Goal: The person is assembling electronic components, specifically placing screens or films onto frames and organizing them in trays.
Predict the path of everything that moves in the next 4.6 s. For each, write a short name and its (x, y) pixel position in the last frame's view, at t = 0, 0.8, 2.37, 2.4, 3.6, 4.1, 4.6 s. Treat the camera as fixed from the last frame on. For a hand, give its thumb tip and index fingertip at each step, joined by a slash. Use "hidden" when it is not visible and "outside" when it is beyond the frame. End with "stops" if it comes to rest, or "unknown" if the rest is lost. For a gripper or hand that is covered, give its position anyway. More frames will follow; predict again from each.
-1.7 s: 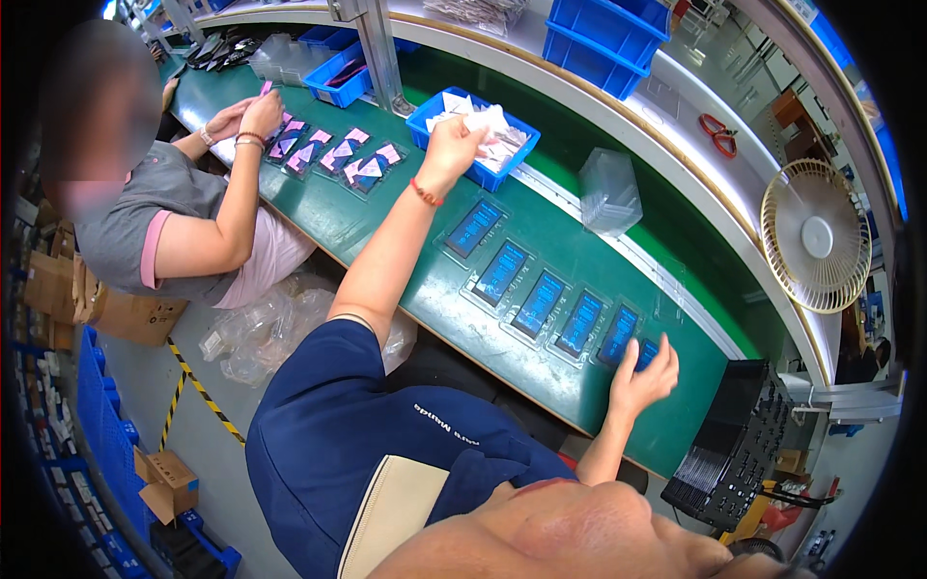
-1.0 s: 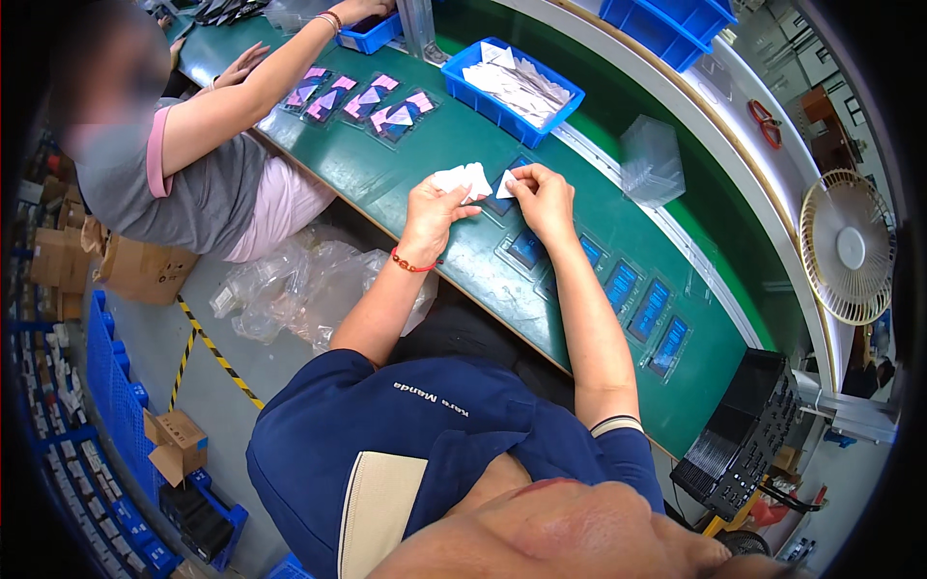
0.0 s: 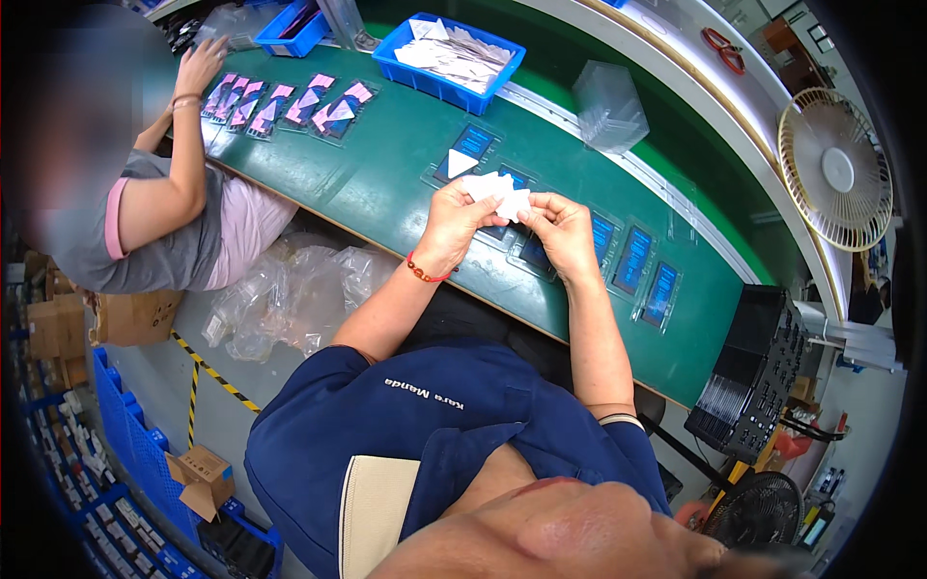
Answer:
bunch of white triangular packets: (491, 193) (537, 216) hidden hidden hidden hidden hidden
white triangular packet: (517, 204) hidden (546, 238) stops
black plastic tray: (775, 373) (775, 373) (773, 383) (771, 386) (621, 501) (634, 481) hidden
left hand: (500, 194)/(500, 182) (543, 220)/(541, 208) (457, 72)/(464, 44) (462, 86)/(469, 60) (502, 156)/(506, 149) (514, 163)/(518, 157) (431, 87)/(424, 75)
right hand: (519, 210)/(519, 200) (592, 253)/(602, 248) (734, 359)/(756, 357) (740, 369)/(761, 367) (638, 472)/(637, 485) (654, 445)/(657, 461) (703, 289)/(696, 293)

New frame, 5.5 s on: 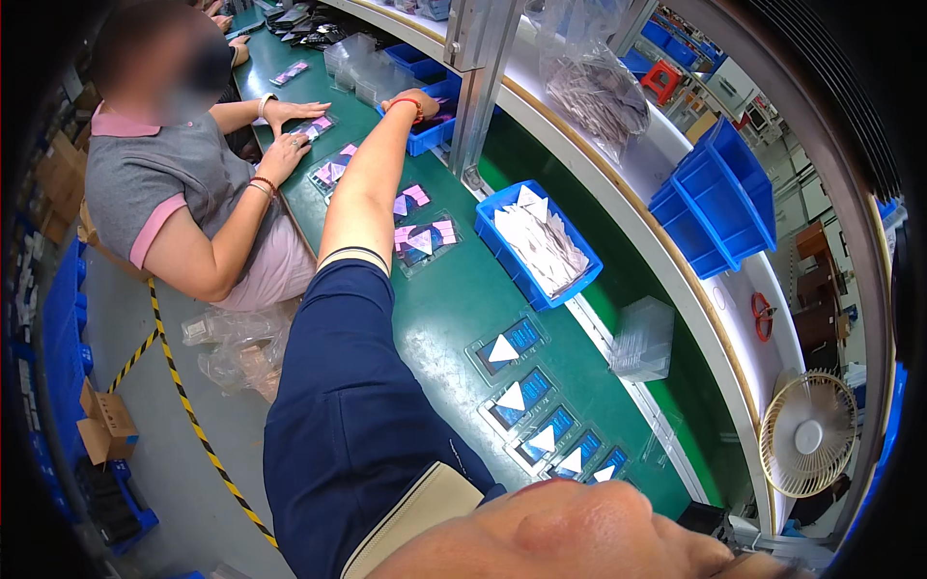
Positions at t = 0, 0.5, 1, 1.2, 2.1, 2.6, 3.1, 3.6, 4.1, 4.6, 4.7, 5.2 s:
stack of pink and purple films: hidden (431, 104) (411, 76) (424, 110) (546, 426) (497, 382) (427, 338) (447, 352) (497, 378) (487, 375) (505, 388) (501, 393)
pink and purple film: hidden hidden hidden hidden hidden (532, 372) (511, 343) (518, 348) stops
pink and purple film: hidden hidden hidden hidden hidden hidden hidden hidden hidden hidden (531, 384) (550, 426)
left hand: (428, 111)/(420, 111) (413, 107)/(412, 104) (395, 93)/(394, 94) (401, 142)/(406, 133) (532, 421)/(552, 413) (490, 377)/(508, 378) (435, 349)/(443, 338) (460, 367)/(463, 356) (498, 395)/(501, 383) (489, 392)/(496, 384) (504, 409)/(510, 397) (495, 391)/(507, 391)

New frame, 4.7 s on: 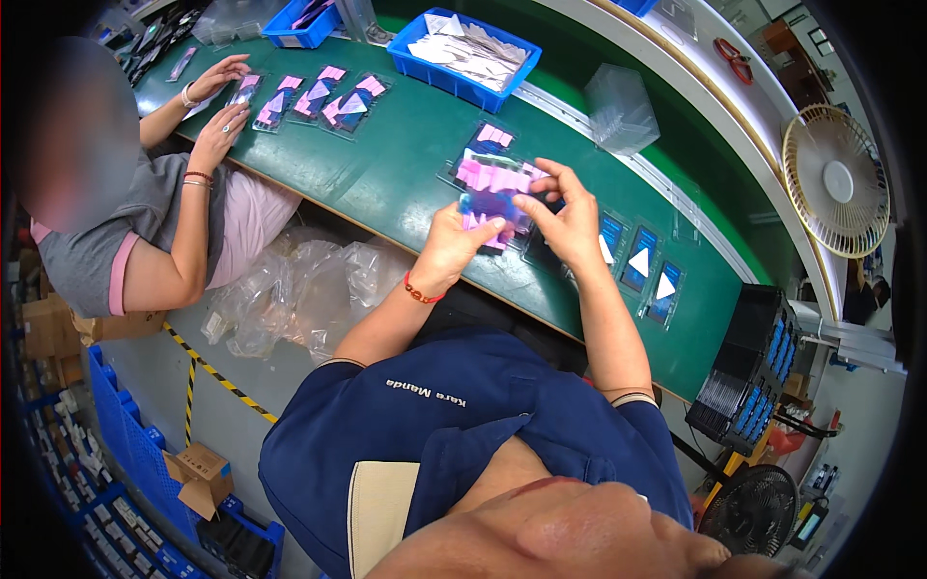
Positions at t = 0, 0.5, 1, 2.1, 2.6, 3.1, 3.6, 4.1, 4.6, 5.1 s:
clear tray with blue battery: (484, 151) (484, 151) (484, 151) (484, 151) (484, 151) (484, 151) (484, 151) (484, 151) (484, 151) (419, 135)
clear tray with blue battery: (516, 201) (516, 201) (516, 201) (516, 201) (516, 201) (516, 201) (516, 201) (514, 197) (477, 180) (458, 157)
clear tray with blue battery: (556, 238) (556, 238) (556, 238) (556, 238) (556, 238) (556, 238) (556, 238) (559, 222) (525, 207) (501, 186)
clear tray with blue battery: (639, 259) (639, 259) (639, 259) (639, 259) (639, 259) (639, 259) (639, 259) (639, 259) (639, 259) (593, 230)
clear tray with blue battery: (663, 292) (663, 292) (663, 292) (663, 292) (663, 292) (663, 292) (663, 292) (662, 284) (635, 271) (619, 258)
stack of pink and purple films: (490, 195) (487, 202) (550, 224) (566, 225) (583, 234) (544, 105) (546, 104) (539, 112) stops
pink and purple film: (487, 146) (487, 146) (487, 146) (487, 146) (487, 146) (487, 146) (487, 146) (487, 146) (487, 146) (422, 134)
pink and purple film: (522, 199) (523, 196) (523, 196) (523, 196) (523, 196) (523, 196) (523, 196) (519, 195) (482, 176) (460, 154)
pink and purple film: (519, 185) (562, 227) hidden hidden hidden (553, 223) (553, 223) (556, 216) (523, 202) (501, 182)
pink and purple film: hidden hidden (580, 225) (603, 246) stops
pink and purple film: hidden hidden hidden (634, 256) (634, 257) (633, 258) (633, 258) (633, 258) (633, 258) (591, 227)
pink and purple film: hidden hidden hidden hidden (620, 255) (662, 291) (659, 288) (660, 281) (634, 269) (618, 256)
left hand: (501, 220)/(503, 205) (484, 205)/(497, 201) (548, 239)/(552, 223) (568, 240)/(571, 230) (587, 252)/(593, 242) (538, 112)/(530, 79) (539, 111)/(530, 87) (577, 283)/(583, 224) (541, 260)/(529, 189) (497, 200)/(463, 140)
right hand: (520, 200)/(541, 167) (567, 215)/(579, 189) (574, 234)/(591, 202) (639, 251)/(654, 248) (629, 258)/(633, 257) (670, 286)/(675, 283) (661, 290)/(685, 284) (616, 313)/(649, 263) (594, 298)/(626, 249) (575, 283)/(612, 232)

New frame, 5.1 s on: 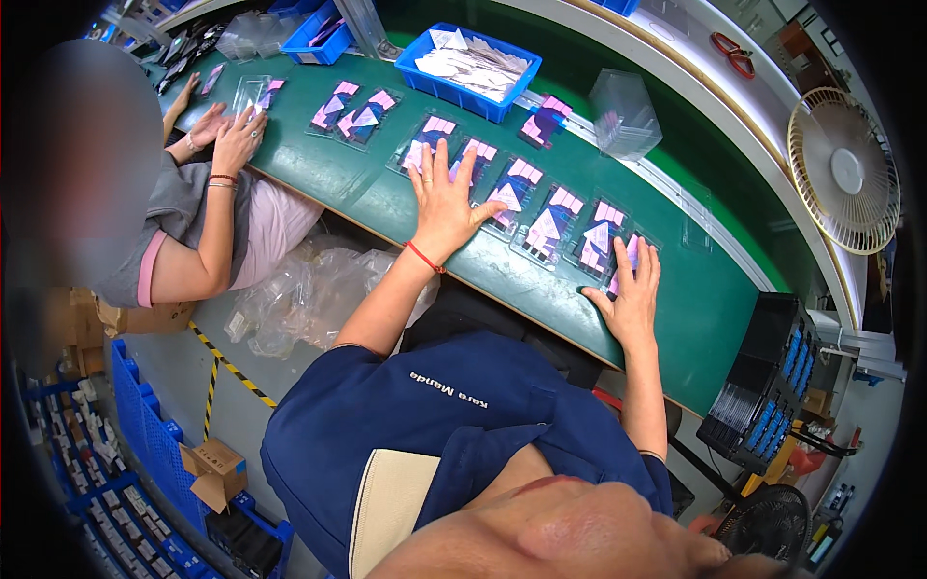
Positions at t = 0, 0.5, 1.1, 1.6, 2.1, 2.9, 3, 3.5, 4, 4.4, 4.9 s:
clear tray with blue battery: (426, 145) (303, 112) (303, 112) (303, 112) (303, 112) (320, 111) (321, 108) (311, 121) stops
clear tray with blue battery: (468, 166) (341, 128) stops
clear tray with blue battery: (510, 194) (474, 176) (370, 142) stops
clear tray with blue battery: (550, 224) (509, 201) (406, 176) (332, 149) (332, 149) (332, 149) (332, 149) (332, 149) hidden hidden hidden
clear tray with blue battery: (598, 236) (562, 219) (508, 193) (464, 168) (442, 159) (442, 159) (442, 159) (416, 148) (430, 147) stops
clear tray with blue battery: (627, 265) (595, 247) (544, 217) (504, 185) (496, 180) (483, 173) (482, 172) (456, 166) (459, 167) stops
pink and purple film: (427, 143) (299, 110) (299, 110) (299, 110) (299, 110) (321, 107) (323, 104) (311, 120) stops
pink and purple film: (469, 164) (342, 127) stops
pink and purple film: (511, 191) (475, 173) (371, 141) stops
pink and purple film: (552, 223) (511, 199) (411, 174) (335, 147) (335, 147) (335, 147) (335, 147) (335, 147) hidden hidden hidden
pink and purple film: (600, 234) (564, 217) (510, 191) (465, 167) (441, 158) (441, 158) (441, 158) (418, 146) (430, 146) stops
pink and purple film: (627, 263) (595, 245) (543, 215) (503, 183) (495, 179) (482, 172) (482, 171) (456, 165) (460, 166) stops
left hand: (505, 207)/(472, 149) (531, 261)/(509, 195) (494, 240)/(460, 193) (480, 236)/(454, 200) (345, 121)/(323, 110) (313, 105)/(295, 99) (312, 108)/(293, 98) (427, 191)/(418, 171) (409, 186)/(407, 169) (539, 254)/(544, 238) (606, 272)/(605, 263)
right hand: (584, 291)/(621, 240) (548, 273)/(586, 220) (499, 244)/(538, 190) (464, 210)/(499, 159) unknown

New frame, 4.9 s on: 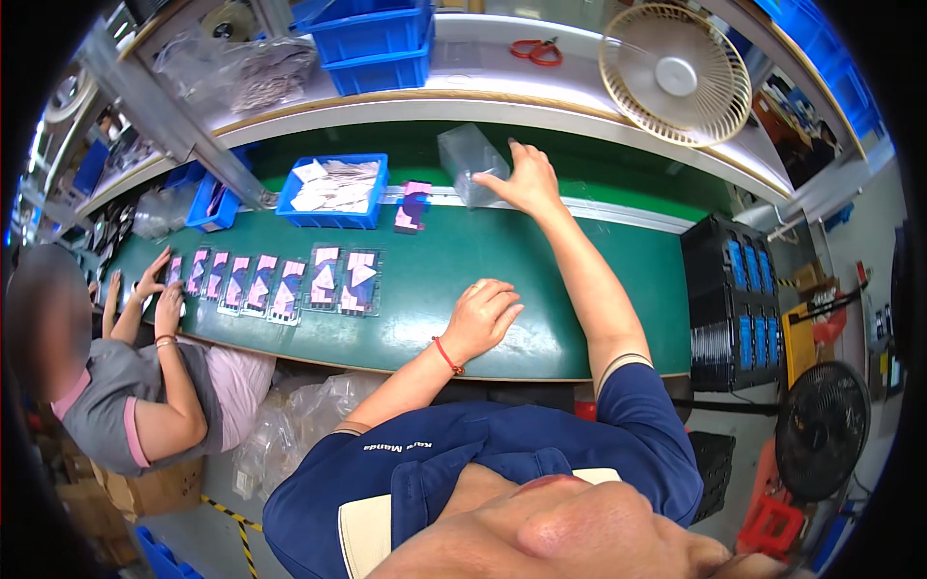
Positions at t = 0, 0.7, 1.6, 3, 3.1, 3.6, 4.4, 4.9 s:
clear plastic tray: hidden (531, 262) (655, 302) stops
clear plastic tray: hidden (528, 259) (539, 291) (617, 298) (624, 299) stops
clear plastic tray: hidden (525, 256) (537, 288) (587, 294) stops
clear plastic tray: hidden (523, 253) (534, 286) stops
clear plastic tray: hidden (585, 215) (585, 215) (580, 209) (553, 232) (479, 279) (499, 284) (499, 284)
clear plastic tray: hidden hidden hidden hidden hidden (424, 173) (450, 281) (452, 278)
left hand: (517, 308)/(513, 301) (519, 270)/(516, 271) (530, 287)/(530, 296) (471, 268)/(454, 255) (458, 222)/(431, 207) (432, 183)/(397, 165) (462, 296)/(446, 262) (438, 280)/(420, 251)
right hand: (480, 182)/(515, 140) (523, 284)/(543, 237) (555, 302)/(583, 269) (572, 230)/(591, 207) (542, 251)/(565, 221) (451, 306)/(481, 275) (645, 294)/(667, 288) (765, 334)/(774, 331)

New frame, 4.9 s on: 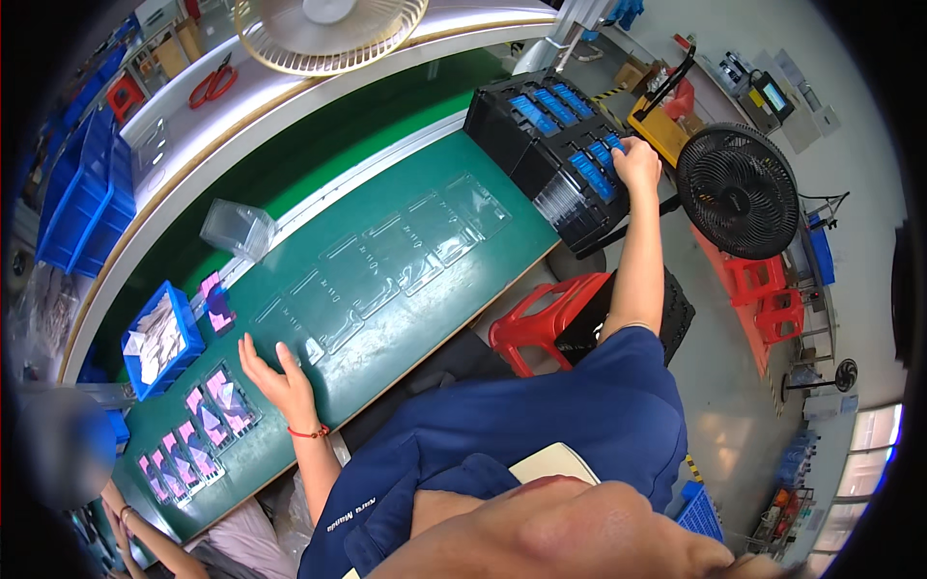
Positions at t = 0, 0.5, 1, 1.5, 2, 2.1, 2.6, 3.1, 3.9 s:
stack of blue batteries: (616, 145) (625, 135) (600, 145) (575, 152) (554, 90) (555, 90) (537, 93) (543, 94) (453, 155)
left hand: (278, 346)/(247, 336) (280, 346)/(257, 334) (281, 349)/(263, 337) (280, 350)/(266, 341) (280, 352)/(267, 344) (280, 352)/(268, 344) (280, 351)/(271, 344) (281, 351)/(271, 343) (359, 338)/(341, 309)
right hand: (611, 152)/(620, 143) (614, 146)/(629, 129) (597, 155)/(610, 142) (569, 165)/(586, 157) (552, 99)/(571, 84) (550, 100)/(570, 83) (532, 100)/(557, 86) (524, 100)/(547, 92) (434, 151)/(439, 153)

